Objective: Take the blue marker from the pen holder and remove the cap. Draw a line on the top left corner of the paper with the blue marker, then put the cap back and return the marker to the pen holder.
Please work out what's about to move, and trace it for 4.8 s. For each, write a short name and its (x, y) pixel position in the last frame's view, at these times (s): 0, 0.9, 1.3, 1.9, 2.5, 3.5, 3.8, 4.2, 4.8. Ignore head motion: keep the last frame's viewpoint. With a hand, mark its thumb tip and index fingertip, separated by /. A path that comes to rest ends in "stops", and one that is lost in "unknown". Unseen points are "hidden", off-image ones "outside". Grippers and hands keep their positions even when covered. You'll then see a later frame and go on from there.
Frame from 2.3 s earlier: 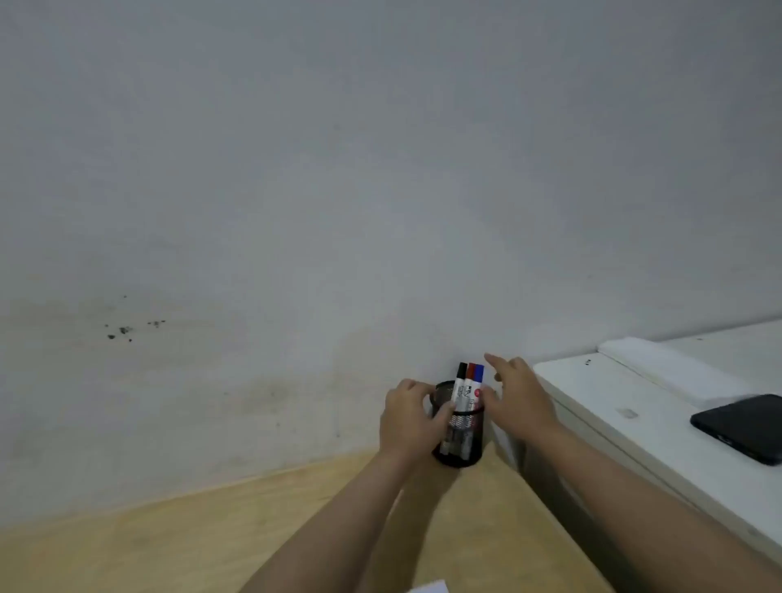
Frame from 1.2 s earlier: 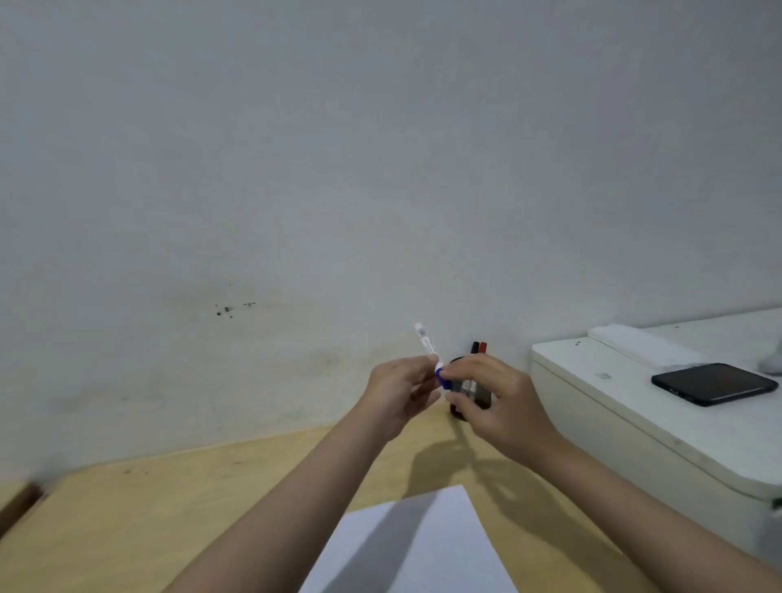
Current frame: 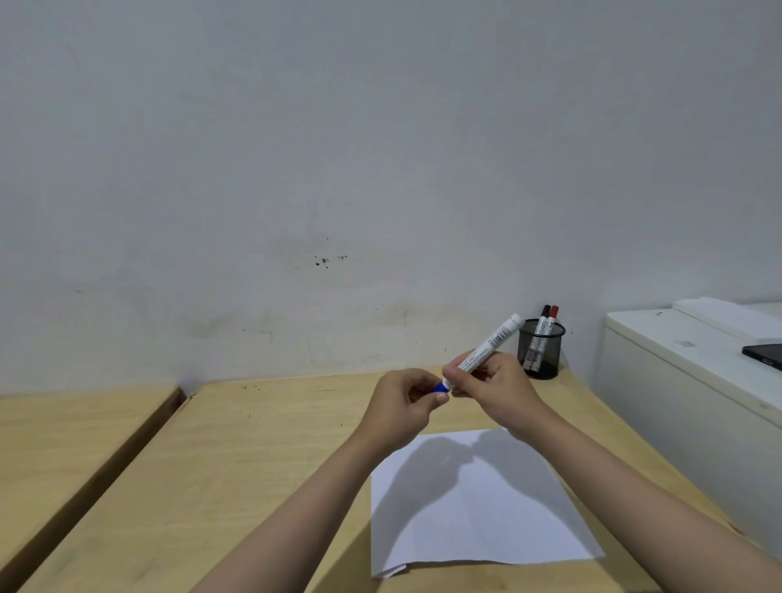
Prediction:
blue whiteboard marker: (484, 350) (460, 380) (433, 405) (412, 416) (408, 417) (431, 396) (440, 392) (429, 387) (421, 335)
blue marker cap: (441, 388) (377, 416) (377, 419) (377, 419) (377, 419) (381, 407) (378, 379) (380, 385) (379, 335)
left hand: (443, 393)/(447, 394) (376, 421)/(382, 410) (373, 446)/(367, 440) (382, 468)/(377, 451) (383, 467)/(377, 456) (379, 408)/(385, 399) (375, 382)/(378, 369) (379, 388)/(381, 378) (378, 340)/(379, 329)
right hand: (443, 369)/(443, 375) (428, 394)/(430, 393) (391, 412)/(406, 413) (383, 421)/(397, 426) (383, 427)/(396, 426) (405, 387)/(403, 379) (413, 383)/(413, 385) (402, 385)/(400, 382) (398, 346)/(397, 359)

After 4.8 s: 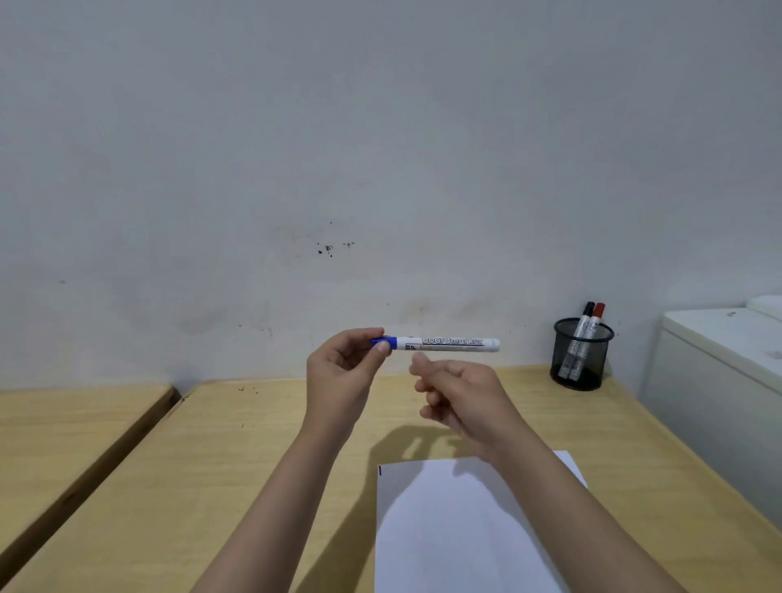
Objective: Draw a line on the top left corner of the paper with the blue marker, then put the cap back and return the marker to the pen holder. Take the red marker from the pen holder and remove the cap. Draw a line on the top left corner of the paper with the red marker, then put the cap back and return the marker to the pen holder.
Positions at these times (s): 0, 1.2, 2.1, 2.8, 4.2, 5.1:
blue whiteboard marker: (440, 344) (613, 320) (588, 342) stops
blue marker cap: (386, 342) (625, 296) hidden (597, 310) stops
red whiteboard marker: (588, 340) (588, 340) (582, 313) (536, 362) (518, 400) (429, 438)
red marker cap: (599, 309) (599, 309) (592, 284) hidden (411, 439) (405, 431)
left hand: (386, 347)/(387, 334) (593, 330)/(571, 337) (556, 305)/(578, 324) (509, 396)/(528, 389) (402, 438)/(415, 436) (396, 502)/(377, 495)
right hand: (411, 356)/(409, 371) (611, 316)/(623, 291) (578, 292)/(590, 279) (521, 371)/(522, 362) (474, 409)/(476, 397) (388, 435)/(408, 443)

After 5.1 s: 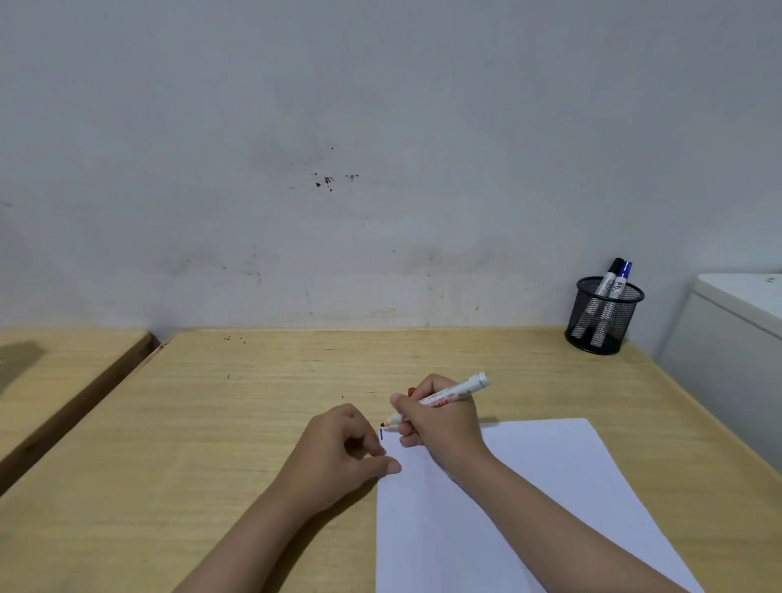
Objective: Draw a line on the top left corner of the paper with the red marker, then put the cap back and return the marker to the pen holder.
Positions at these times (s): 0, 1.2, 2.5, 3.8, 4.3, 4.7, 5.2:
red whiteboard marker: (437, 400) (447, 398) (497, 370) (466, 337) (567, 334) (698, 234) (623, 300)
red marker cap: (412, 391) hidden (429, 359) (420, 330) (560, 284) (743, 188) (644, 269)
left hand: (401, 468)/(379, 460) (397, 466)/(387, 453) (422, 361)/(425, 350) (421, 333)/(414, 317) (558, 280)/(544, 275) (617, 284)/(599, 280) (614, 287)/(593, 290)
right hand: (393, 395)/(416, 405) (407, 394)/(424, 403) (454, 360)/(456, 357) (450, 343)/(441, 349) (565, 312)/(564, 278) (723, 209)/(744, 181) (639, 285)/(641, 264)

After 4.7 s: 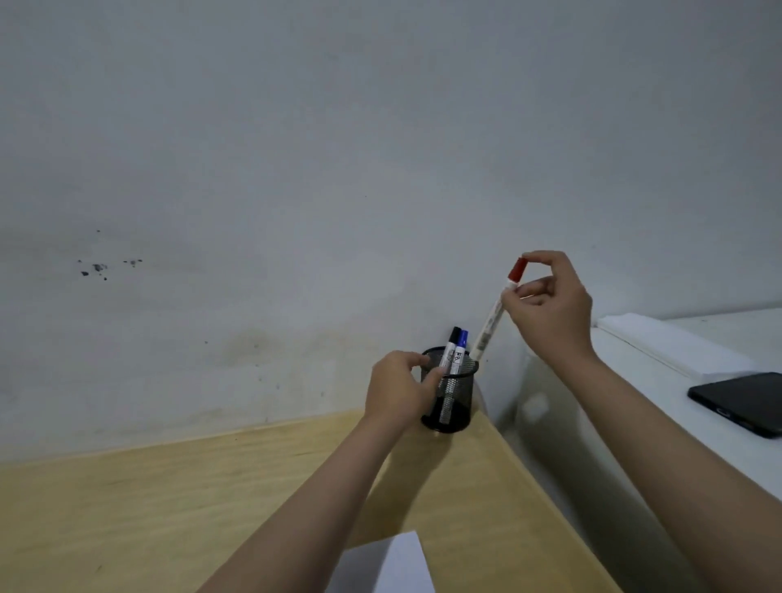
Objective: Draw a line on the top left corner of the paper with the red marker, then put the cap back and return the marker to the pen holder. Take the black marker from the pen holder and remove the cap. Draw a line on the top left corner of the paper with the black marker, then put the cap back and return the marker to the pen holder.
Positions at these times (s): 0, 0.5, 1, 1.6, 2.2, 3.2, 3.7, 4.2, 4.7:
red whiteboard marker: (497, 311) (465, 369) (458, 374) stops
red marker cap: (518, 269) (473, 340) hidden hidden (463, 339) stops
black whiteboard marker: (446, 361) (446, 361) (444, 361) (419, 363) (306, 416) (307, 457) (298, 499) (238, 539) (242, 547)
black marker cap: (456, 335) (456, 335) (453, 332) (414, 381) hidden (155, 535) (178, 543) (162, 548) (162, 548)
left hand: (441, 363)/(429, 357) (445, 362)/(430, 366) (447, 361)/(430, 368) (417, 364)/(425, 374) (235, 503)/(242, 497) (160, 539)/(172, 515) (172, 553)/(177, 522) outside outside
right hand: (512, 286)/(522, 260) (474, 355)/(475, 333) (450, 331)/(453, 327) (417, 395)/(417, 365) (272, 431)/(281, 406) (223, 499)/(220, 478) (191, 565)/(213, 535) (142, 565)/(176, 574) (159, 574)/(180, 589)

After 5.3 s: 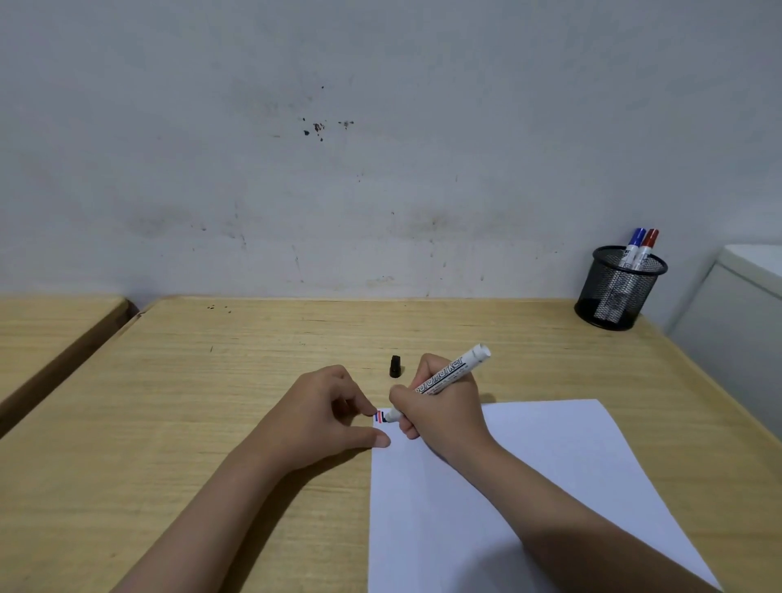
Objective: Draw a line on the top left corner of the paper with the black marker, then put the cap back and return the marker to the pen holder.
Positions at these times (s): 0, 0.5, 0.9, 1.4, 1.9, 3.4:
black whiteboard marker: (440, 380) (457, 377) (507, 342) (627, 385) (672, 409) (731, 211)
black marker cap: (395, 366) (395, 366) (395, 366) (487, 339) (569, 378) outside
left hand: (390, 442)/(378, 416) (392, 440)/(377, 415) (402, 362)/(408, 340) (467, 340)/(475, 332) (538, 369)/(543, 359) (646, 250)/(632, 247)
right hand: (401, 393)/(421, 393) (405, 368)/(429, 382) (455, 312)/(461, 318) (549, 371)/(557, 363) (589, 400)/(598, 385) (748, 195)/(776, 141)

